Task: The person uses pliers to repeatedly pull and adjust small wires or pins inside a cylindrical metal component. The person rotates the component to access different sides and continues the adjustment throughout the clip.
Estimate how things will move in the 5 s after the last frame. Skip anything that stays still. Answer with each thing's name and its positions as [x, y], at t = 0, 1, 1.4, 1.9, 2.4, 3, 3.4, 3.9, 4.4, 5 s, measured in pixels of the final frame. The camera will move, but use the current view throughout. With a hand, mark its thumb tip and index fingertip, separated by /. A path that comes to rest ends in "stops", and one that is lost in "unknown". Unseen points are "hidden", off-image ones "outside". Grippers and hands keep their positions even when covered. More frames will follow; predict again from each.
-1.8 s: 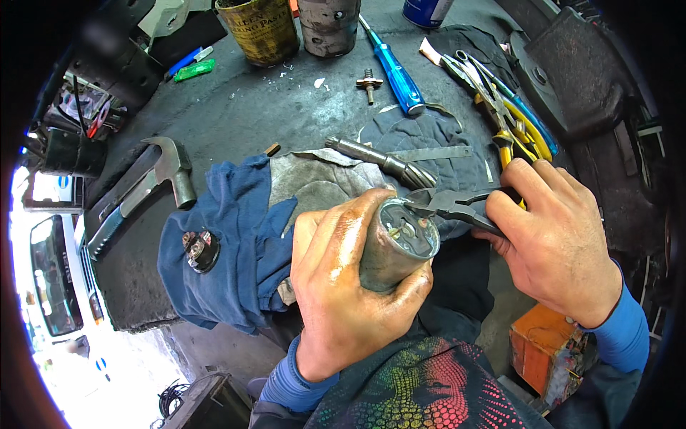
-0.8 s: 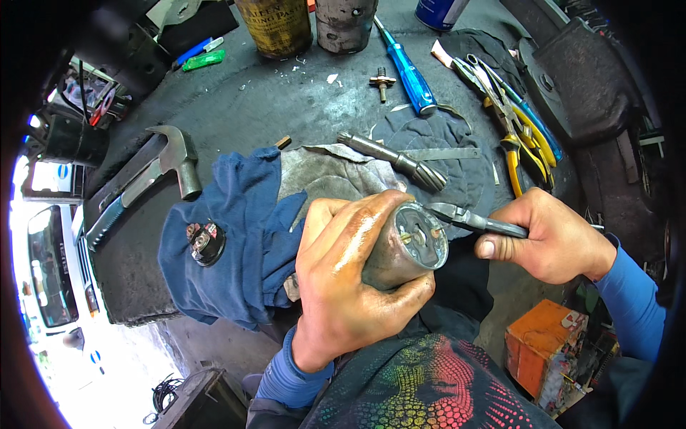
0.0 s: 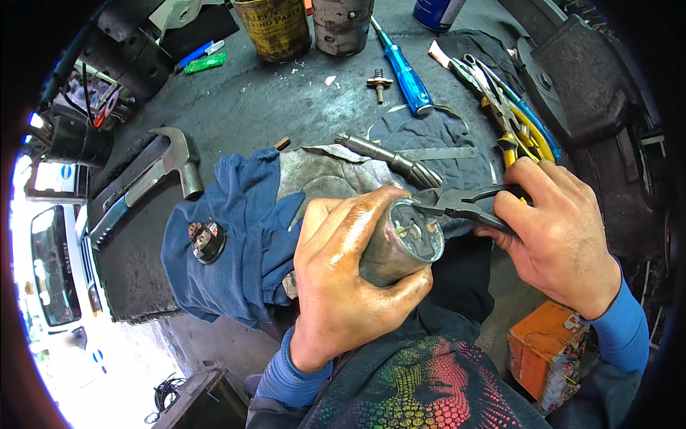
cylindrical metal solenoid body: [404, 240] [390, 239] [380, 234] [383, 244] [377, 244] [375, 250] [374, 253] [378, 253] [371, 242] [377, 248]
dark-handled pliers: [463, 204] [459, 212] [448, 195] [444, 205] [449, 199] [435, 204] [432, 203] [436, 207] [436, 185] [431, 200]
left hand: [407, 259]/[400, 197] [401, 267]/[390, 198] [398, 262]/[379, 198] [395, 269]/[380, 207] [388, 277]/[376, 211] [386, 282]/[371, 204] [385, 288]/[373, 206] [384, 286]/[381, 207] [387, 275]/[373, 202] [383, 280]/[379, 203]
right hand: [493, 232]/[510, 212] [461, 243]/[474, 242] [472, 227]/[489, 205] [468, 231]/[485, 213] [475, 228]/[490, 205] [471, 225]/[483, 202] [483, 221]/[488, 198] [469, 231]/[484, 206] [471, 213]/[487, 186] [459, 218]/[476, 196]

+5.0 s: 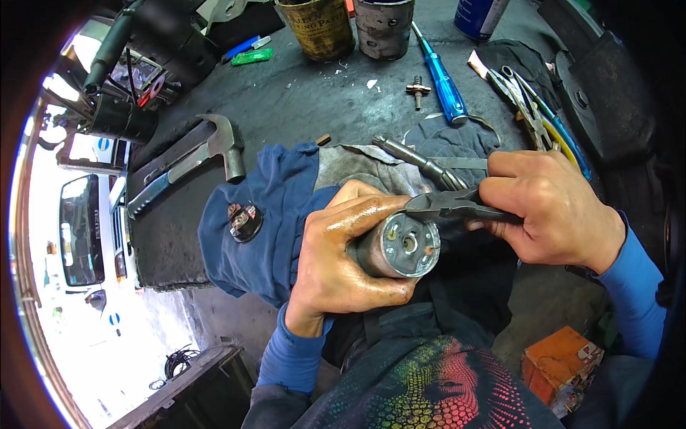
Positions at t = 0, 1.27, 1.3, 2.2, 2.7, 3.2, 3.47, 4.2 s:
cylindrical metal solenoid body: [401, 246] [400, 246] [401, 246] [355, 284] [389, 306] [400, 310] [400, 313] [384, 276]
dark-handled pliers: [456, 206] [451, 200] [451, 200] [529, 125] [524, 129] [529, 131] stops
left hand: [404, 277]/[407, 204] [401, 277]/[403, 216] [401, 276]/[404, 215] [388, 339]/[396, 227] [429, 337]/[404, 252] [434, 306]/[410, 262] [433, 307]/[409, 269] [422, 286]/[385, 224]
right hand: [483, 227]/[500, 208] [488, 216]/[496, 194] [487, 215]/[496, 193] [535, 147]/[550, 139] [533, 153]/[546, 140] [522, 209]/[536, 188] [504, 230]/[518, 209] [482, 255]/[495, 237]

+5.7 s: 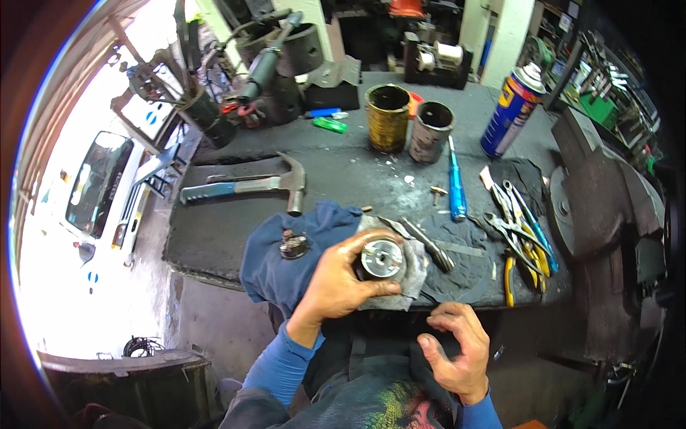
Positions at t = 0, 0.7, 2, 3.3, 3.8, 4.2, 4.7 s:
blue rag: [292, 257] [292, 257] [229, 253] [295, 314] [227, 282] [231, 273] [279, 261]
black solenoid cap with terminals: [294, 245] [294, 243] [343, 199] stops
left hand: [401, 293]/[399, 240] [308, 252]/[289, 214] [184, 225]/[196, 208] [255, 263]/[274, 229] [258, 286]/[282, 246] [243, 267]/[281, 245] [276, 226]/[307, 202]
right hand: [418, 338]/[434, 321] [378, 357]/[384, 347] [301, 335]/[298, 324] [239, 340]/[221, 255] [265, 296]/[259, 247] [284, 291]/[272, 266] [310, 269]/[310, 250]

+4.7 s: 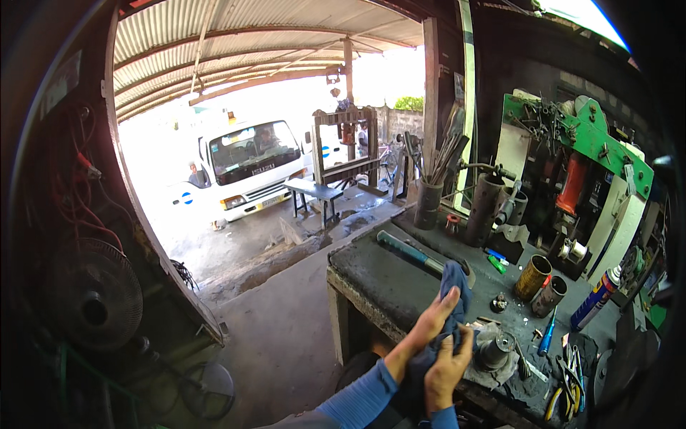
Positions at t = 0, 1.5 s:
blue rag: [450, 311] [463, 366]
left hand: [453, 294]/[467, 296] [455, 356]/[476, 320]
right hand: [451, 332]/[455, 323] [473, 367]/[485, 351]

